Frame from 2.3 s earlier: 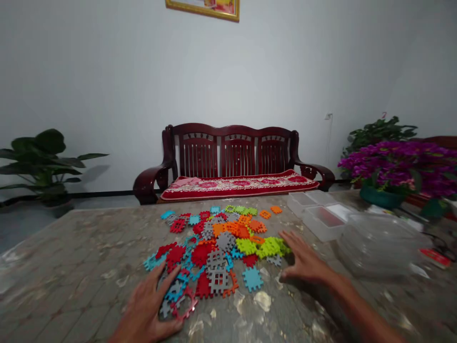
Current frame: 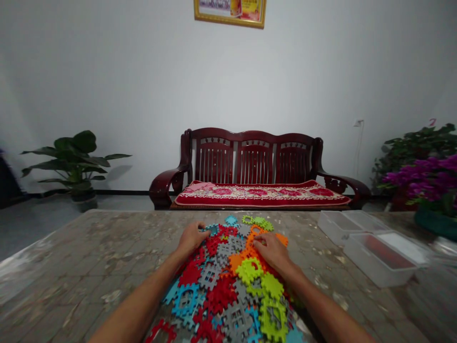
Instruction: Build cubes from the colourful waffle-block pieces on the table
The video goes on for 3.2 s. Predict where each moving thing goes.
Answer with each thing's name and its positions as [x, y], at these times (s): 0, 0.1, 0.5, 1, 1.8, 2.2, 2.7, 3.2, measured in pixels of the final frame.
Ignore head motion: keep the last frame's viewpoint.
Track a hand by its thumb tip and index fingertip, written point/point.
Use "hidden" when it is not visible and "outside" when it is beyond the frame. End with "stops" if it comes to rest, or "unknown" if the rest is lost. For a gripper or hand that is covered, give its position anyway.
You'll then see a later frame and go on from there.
pile of colourful waffle blocks: [228, 278] [230, 278] [234, 272] [235, 273] [234, 301] [237, 300] stops
left hand: [208, 233]/[206, 232] [216, 233]/[214, 230] [233, 222]/[228, 215] [239, 238]/[235, 227] [229, 305]/[229, 250] [241, 336]/[241, 262] [241, 271]/[239, 243] [224, 322]/[220, 261]
right hand: [255, 242]/[252, 241] [250, 241]/[245, 241] [258, 214]/[260, 209] [251, 230]/[250, 220] [272, 288]/[261, 239] [274, 322]/[254, 253] [252, 264]/[239, 238] [270, 285]/[259, 240]

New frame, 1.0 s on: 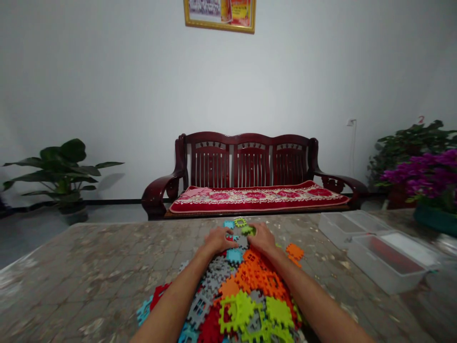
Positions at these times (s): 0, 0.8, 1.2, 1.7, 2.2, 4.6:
pile of colourful waffle blocks: [234, 286] [233, 321] [237, 319] [237, 320] [238, 320] [227, 301]
left hand: [237, 247]/[233, 235] [228, 328]/[226, 263] outside/[240, 275] [240, 286]/[237, 254] outside/[217, 276] [208, 249]/[203, 251]
right hand: [250, 237]/[248, 226] [275, 304]/[260, 247] outside/[254, 263] [251, 278]/[237, 248] [272, 302]/[259, 250] [264, 244]/[268, 237]

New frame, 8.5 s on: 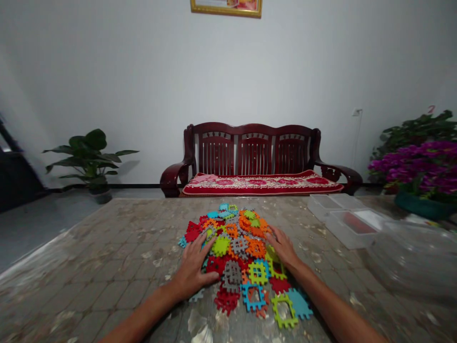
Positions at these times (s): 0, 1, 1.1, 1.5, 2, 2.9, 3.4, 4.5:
pile of colourful waffle blocks: [239, 255] [235, 247] [235, 249] [233, 246] [232, 247] stops
left hand: [216, 273]/[214, 241] [230, 229]/[229, 217] [224, 225]/[220, 213] [184, 227]/[185, 223] [192, 232]/[193, 229] [187, 229]/[190, 225] [190, 230]/[194, 227] [190, 231]/[194, 229]
right hand: [266, 236]/[264, 228] [264, 228]/[259, 233] [269, 224]/[263, 227] [271, 228]/[263, 231] [269, 227]/[266, 232] [270, 228]/[262, 232] [246, 225]/[235, 212] [242, 212]/[235, 206]

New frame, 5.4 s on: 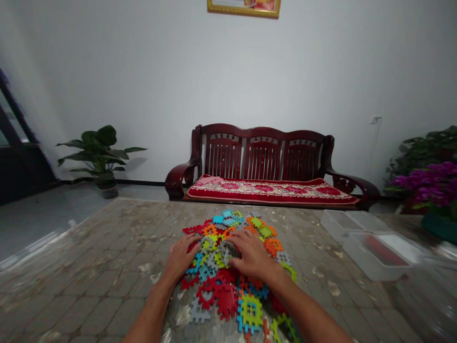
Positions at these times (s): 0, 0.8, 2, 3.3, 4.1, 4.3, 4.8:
grey waffle block: [230, 249] [278, 225] [287, 221] stops
orange waffle block: hidden hidden hidden [269, 230] [279, 230] [284, 233] [285, 233]
right hand: [234, 258]/[226, 241] [269, 228]/[268, 223] [289, 230]/[287, 221] [270, 236]/[265, 225] [282, 235]/[281, 224] [285, 237]/[287, 226] [287, 237]/[288, 229]

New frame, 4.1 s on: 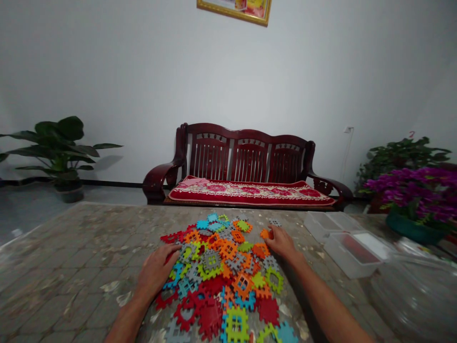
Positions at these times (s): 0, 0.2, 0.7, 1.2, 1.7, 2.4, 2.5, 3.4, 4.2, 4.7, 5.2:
orange waffle block: [266, 233] [271, 236] [271, 236] [275, 237] [277, 240] [277, 240] [277, 239] [288, 236] [289, 237] [284, 239] [277, 242]
right hand: [268, 239]/[267, 227] [271, 241]/[273, 229] [273, 241]/[274, 232] [276, 242]/[279, 234] [279, 244]/[279, 240] [279, 244]/[281, 240] [279, 243]/[282, 238] [290, 239]/[294, 231] [245, 224]/[238, 218] [276, 225]/[272, 215] [274, 233]/[270, 226]

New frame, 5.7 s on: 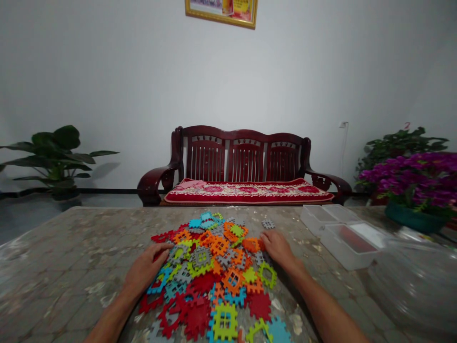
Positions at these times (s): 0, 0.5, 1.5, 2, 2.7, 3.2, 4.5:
grey waffle block: [268, 224] [272, 228] [283, 233] stops
right hand: [265, 234]/[262, 238] [274, 232]/[270, 229] [216, 232]/[215, 228] [216, 232]/[214, 228] [213, 231]/[211, 226] [235, 224]/[231, 216] [283, 232]/[290, 229]

